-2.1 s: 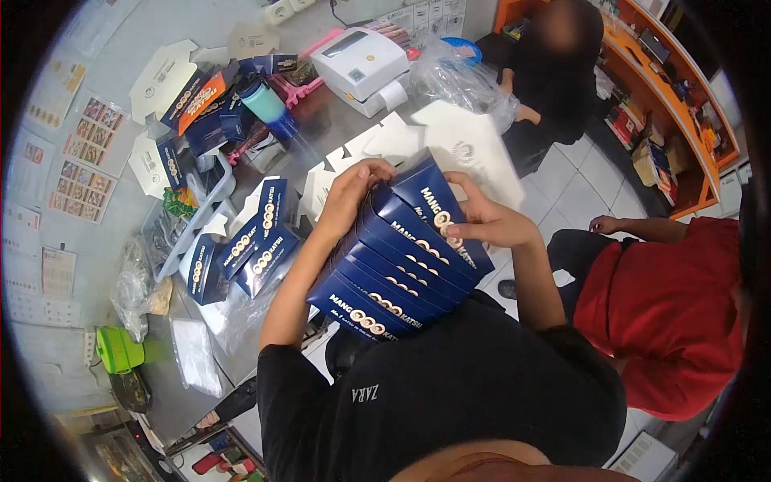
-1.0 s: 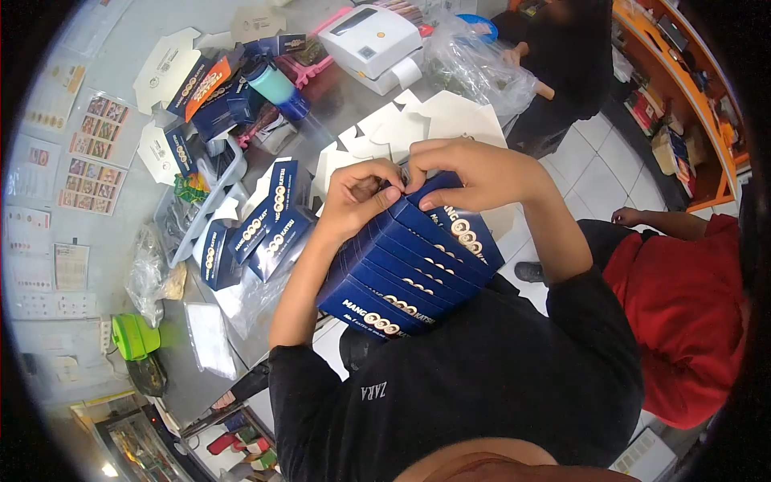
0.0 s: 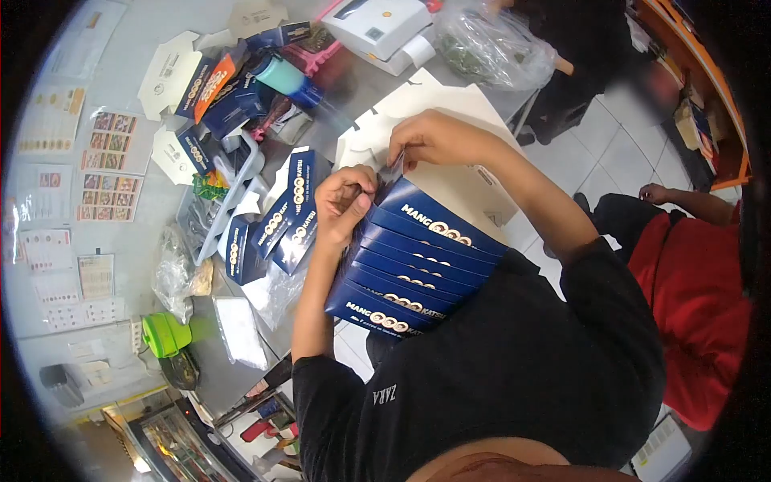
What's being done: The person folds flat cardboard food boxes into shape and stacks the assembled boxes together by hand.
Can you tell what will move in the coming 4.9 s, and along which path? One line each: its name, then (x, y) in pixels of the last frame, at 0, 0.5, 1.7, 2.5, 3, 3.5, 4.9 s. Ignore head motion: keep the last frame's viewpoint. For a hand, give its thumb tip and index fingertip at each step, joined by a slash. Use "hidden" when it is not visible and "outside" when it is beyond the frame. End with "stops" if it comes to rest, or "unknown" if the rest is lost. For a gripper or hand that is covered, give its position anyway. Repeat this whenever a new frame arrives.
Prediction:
stack of nested navy food boxes: (407, 275) (389, 278) (357, 317) (374, 291) (382, 288) (408, 279) (421, 278)
navy food box with white lid: (436, 222) (420, 231) (377, 266) (394, 237) (390, 238) (444, 239) (457, 233)
navy food box with white lid: (272, 225) (272, 225) (272, 225) (227, 171) (389, 203) (461, 207) (471, 217)
left hand: (372, 201)/(371, 189) (347, 189)/(358, 194) (320, 244)/(336, 230) (334, 216)/(347, 207) (322, 209)/(332, 202) (409, 174)/(411, 161) (414, 176)/(419, 180)
right hand: (408, 162)/(396, 163) (383, 171)/(374, 178) (274, 204)/(258, 187) (245, 136)/(240, 134) (440, 232)/(414, 203) (486, 216)/(480, 187) (446, 182)/(434, 163)

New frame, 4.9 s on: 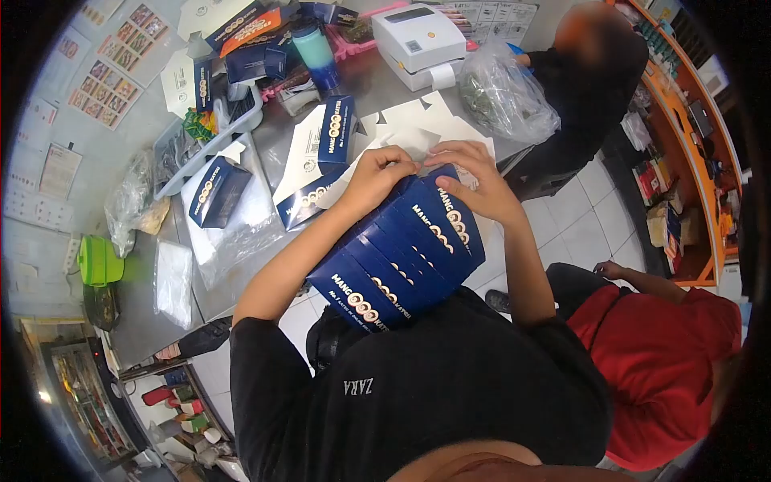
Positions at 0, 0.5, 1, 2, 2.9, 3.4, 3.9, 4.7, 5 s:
stack of nested navy food boxes: (388, 263) (392, 267) (389, 269) (405, 263) (399, 255) (396, 257) (404, 250) stops
navy food box with white lid: (434, 231) (435, 241) (432, 247) (434, 238) (429, 232) hidden hidden hidden hidden
navy food box with white lid: (455, 214) (457, 226) (456, 232) (455, 225) (453, 216) (458, 218) (466, 217) stops
left hand: (412, 168)/(415, 174) (415, 179)/(419, 183) (418, 182)/(423, 184) (419, 171)/(414, 178) (411, 165)/(416, 152) (416, 171)/(424, 162) (425, 168)/(430, 160) (417, 159)/(429, 154) (411, 161)/(421, 157)
right hand: (441, 181)/(436, 162) (441, 202)/(432, 187) (441, 179)/(426, 168) (442, 174)/(422, 166) (407, 178)/(406, 143) (448, 160)/(436, 135) (448, 191)/(440, 181) (434, 174)/(425, 136) (423, 172)/(407, 137)

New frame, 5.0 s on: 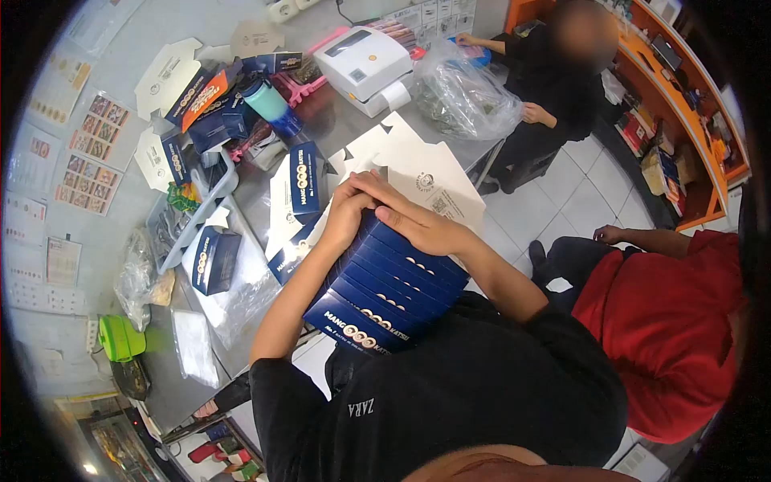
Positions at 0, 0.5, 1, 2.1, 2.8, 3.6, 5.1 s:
stack of nested navy food boxes: (383, 284) (380, 287) (346, 305) (359, 282) (389, 288) (387, 287) (400, 287)
navy food box with white lid: (431, 251) (423, 251) (382, 267) hidden hidden hidden hidden
navy food box with white lid: (302, 178) (302, 178) (302, 178) (418, 218) (459, 236) (442, 247) (450, 252)
left hand: (370, 201)/(380, 194) (371, 208)/(383, 199) (329, 227)/(336, 234) (370, 226)/(369, 217) (413, 211)/(417, 203) (401, 214)/(402, 196) (408, 214)/(404, 209)
right hand: (378, 215)/(356, 183) (401, 187)/(378, 155) (305, 154)/(290, 147) (418, 219)/(411, 202) (446, 224)/(444, 175) (443, 209)/(418, 186) (428, 197)/(405, 196)

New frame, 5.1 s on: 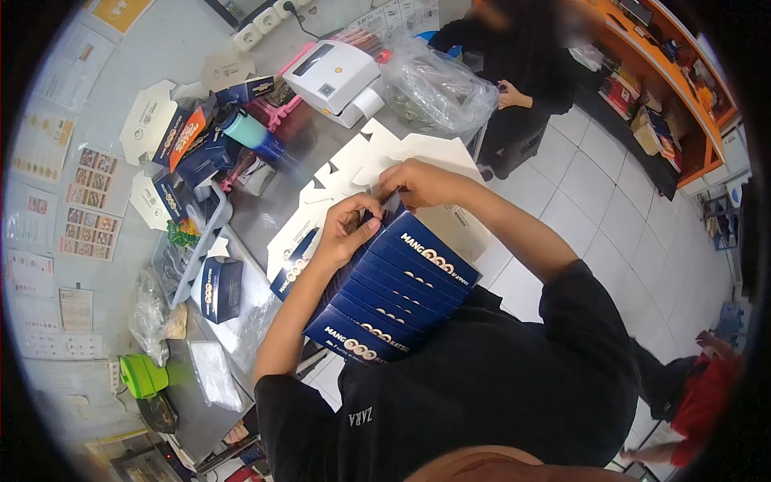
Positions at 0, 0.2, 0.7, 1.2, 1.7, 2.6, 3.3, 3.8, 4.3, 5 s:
stack of nested navy food boxes: (385, 295) (385, 296) (387, 299) (385, 295) (376, 289) (388, 283) (409, 293) (416, 287) (425, 284) (429, 286)
navy food box with white lid: (434, 253) (433, 254) (437, 254) (429, 257) (413, 247) hidden hidden hidden hidden hidden
left hand: (382, 223)/(379, 218) (381, 224)/(378, 219) (386, 225)/(384, 219) (380, 224)/(379, 214) (376, 242)/(363, 218) (411, 232)/(421, 185) (441, 241)/(445, 173) (455, 243)/(458, 173) (463, 237)/(459, 166) (471, 247)/(473, 177)
right hand: (406, 201)/(382, 204) (402, 200)/(384, 204) (394, 208)/(377, 206) (363, 246)/(339, 195) (434, 241)/(413, 255) (436, 237)/(415, 250) (426, 217)/(424, 237) (434, 220)/(436, 238) (450, 211)/(443, 223) (460, 221)/(455, 232)

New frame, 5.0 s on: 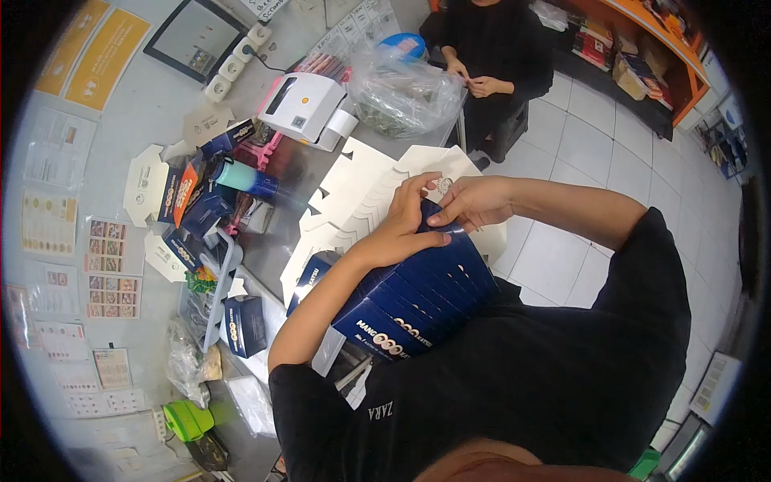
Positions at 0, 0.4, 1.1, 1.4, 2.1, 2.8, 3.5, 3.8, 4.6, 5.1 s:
stack of nested navy food boxes: (416, 287) (412, 286) (412, 281) (408, 281) (391, 283) (381, 267) (382, 222) (333, 313) (328, 318) (339, 332)
navy food box with white lid: (313, 276) (313, 276) (313, 276) (313, 276) (313, 276) (313, 276) (286, 297) (278, 237) (286, 244) (297, 220)
left hand: (448, 242)/(436, 174) (443, 235)/(432, 173) (433, 224)/(430, 206) (424, 204)/(410, 211) (360, 198)/(376, 202) (272, 290)/(282, 259) (293, 316)/(270, 304) (278, 250)/(265, 238) (288, 276)/(280, 258) unknown
right hand: (431, 220)/(432, 230) (421, 196)/(413, 209) (432, 200)/(417, 209) (426, 196)/(412, 217) (440, 282)/(434, 272) (431, 270)/(427, 259) (437, 223)/(430, 212) (379, 296)/(370, 283) (379, 325)/(375, 312) (392, 333)/(390, 323)

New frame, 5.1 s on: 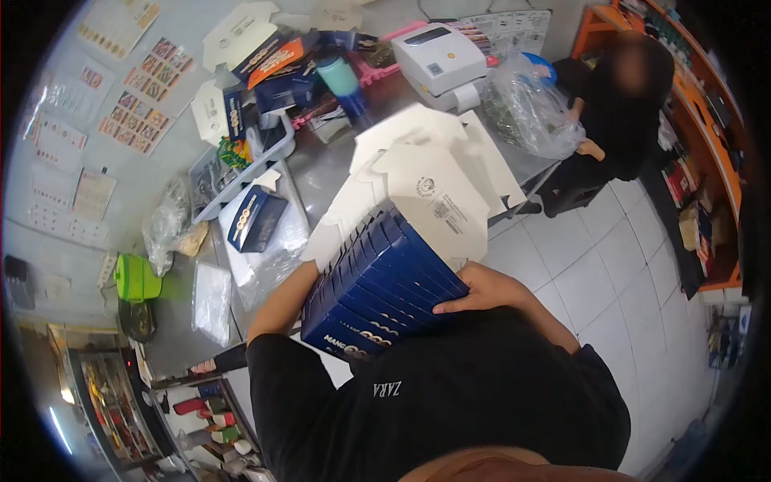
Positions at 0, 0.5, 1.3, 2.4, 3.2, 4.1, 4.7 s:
stack of nested navy food boxes: (383, 283) hidden hidden (386, 267) (375, 231) (386, 229) (389, 229)
navy food box with white lid: (395, 152) (434, 135) (432, 163) (466, 238) (426, 196) (437, 216) (431, 230)
right hand: (440, 313)/(436, 302) (469, 189)/(445, 147) (471, 198)/(479, 206) (456, 303)/(450, 278) (427, 223)/(435, 205) (424, 183)/(425, 171) (416, 194)/(419, 190)

